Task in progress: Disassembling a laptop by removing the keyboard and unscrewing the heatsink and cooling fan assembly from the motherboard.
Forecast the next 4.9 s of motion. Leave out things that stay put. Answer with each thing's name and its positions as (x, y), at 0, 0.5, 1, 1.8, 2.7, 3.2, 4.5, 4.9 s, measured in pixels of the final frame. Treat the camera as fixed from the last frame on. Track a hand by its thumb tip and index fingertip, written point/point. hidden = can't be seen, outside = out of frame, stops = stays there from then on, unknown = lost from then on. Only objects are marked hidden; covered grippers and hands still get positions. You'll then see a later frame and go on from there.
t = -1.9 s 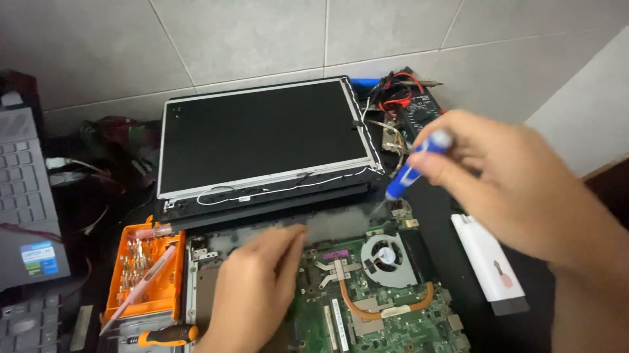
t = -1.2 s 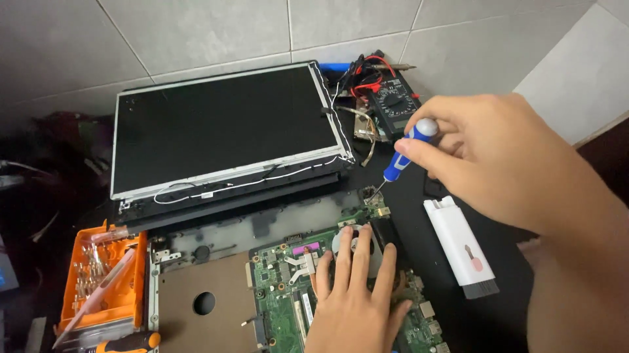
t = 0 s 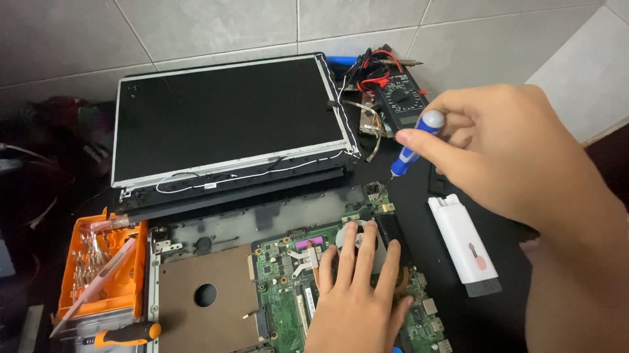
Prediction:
blue and gray screwdriver: (406, 159) (400, 159) (402, 158) (395, 165) (395, 170) (390, 173) (396, 175) (400, 168)
right hand: (406, 136)/(449, 160) (395, 129)/(440, 161) (401, 129)/(432, 158) (387, 145)/(452, 162) (394, 144)/(391, 165) (374, 152)/(384, 166) (405, 161)/(360, 132) (389, 147)/(387, 146)

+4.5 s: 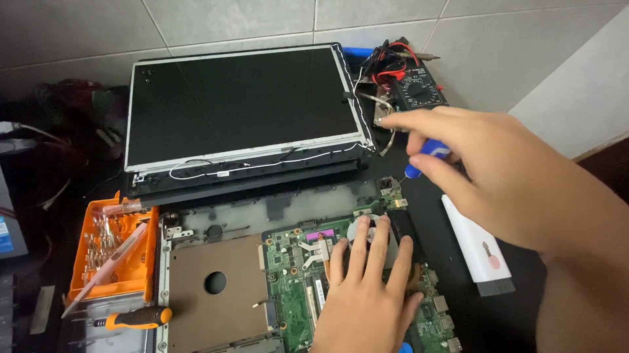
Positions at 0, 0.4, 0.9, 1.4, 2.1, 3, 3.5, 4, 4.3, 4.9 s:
blue and gray screwdriver: (416, 168) (420, 161) (419, 158) (418, 162) (423, 162) (411, 166) (418, 161) (414, 163) (422, 156) (415, 164)
right hand: (427, 153)/(380, 123) (410, 138)/(406, 138) (412, 129)/(407, 146) (406, 137)/(404, 137) (411, 134)/(412, 119) (416, 153)/(378, 117) (427, 146)/(401, 113) (420, 141)/(388, 113) (415, 119)/(416, 106) (417, 143)/(391, 117)

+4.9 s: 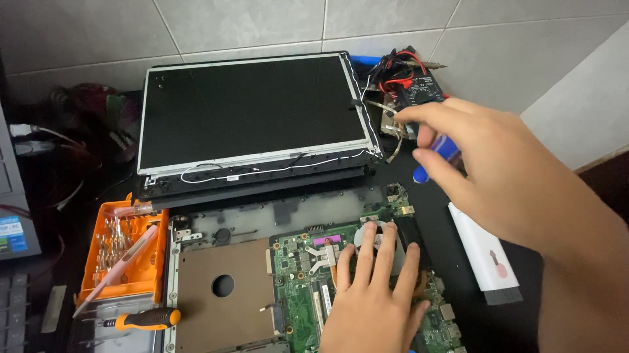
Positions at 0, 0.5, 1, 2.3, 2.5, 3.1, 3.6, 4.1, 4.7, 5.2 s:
blue and gray screwdriver: (424, 172) (430, 167) (427, 166) (424, 168) (428, 168) (427, 173) (430, 170) (429, 172) (427, 173) (435, 163)
right hand: (426, 151)/(400, 125) (431, 140)/(417, 103) (421, 129)/(415, 110) (424, 161)/(403, 112) (424, 154)/(416, 112) (431, 163)/(409, 147) (433, 154)/(415, 125) (437, 163)/(411, 124) (433, 165)/(420, 147) (445, 155)/(450, 158)

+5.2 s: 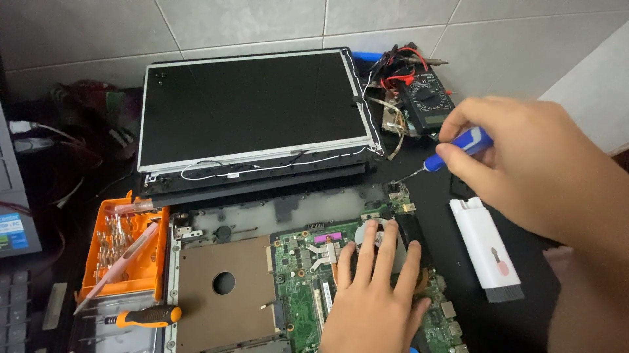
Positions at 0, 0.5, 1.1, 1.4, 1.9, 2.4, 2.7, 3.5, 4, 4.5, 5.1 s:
right hand: (448, 152)/(452, 155) (446, 153)/(458, 163) (444, 152)/(456, 161) (443, 153)/(456, 165) (445, 152)/(461, 162) (422, 150)/(444, 144) (425, 155)/(429, 154) (431, 152)/(420, 126) (433, 134)/(429, 117) (427, 130)/(427, 126) (434, 163)/(412, 131)

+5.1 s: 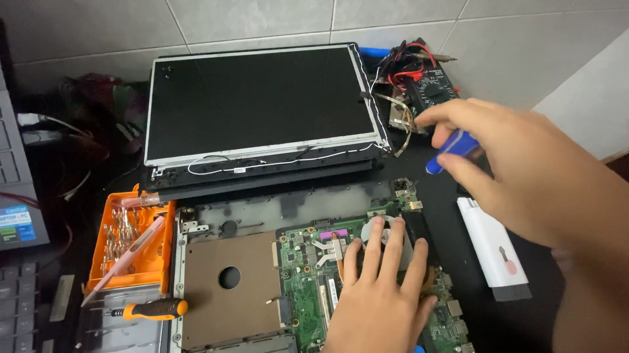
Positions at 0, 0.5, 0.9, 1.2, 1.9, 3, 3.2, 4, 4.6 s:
right hand: (445, 160)/(422, 128) (457, 146)/(434, 116) (457, 137)/(439, 126) (431, 129)/(439, 122) (445, 110)/(442, 114) (434, 128)/(432, 141) (455, 141)/(423, 93) (417, 136)/(425, 121) (426, 139)/(439, 121)

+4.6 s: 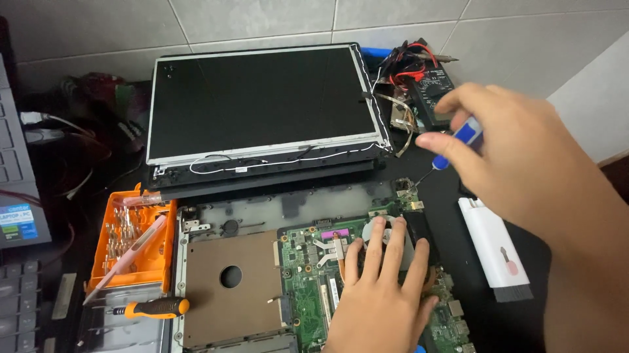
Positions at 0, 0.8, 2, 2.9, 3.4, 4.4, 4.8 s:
right hand: (429, 138)/(441, 120) (449, 159)/(432, 130) (447, 168)/(419, 134) (444, 159)/(427, 123) (431, 154)/(432, 116) (452, 160)/(423, 115) (444, 137)/(433, 115)

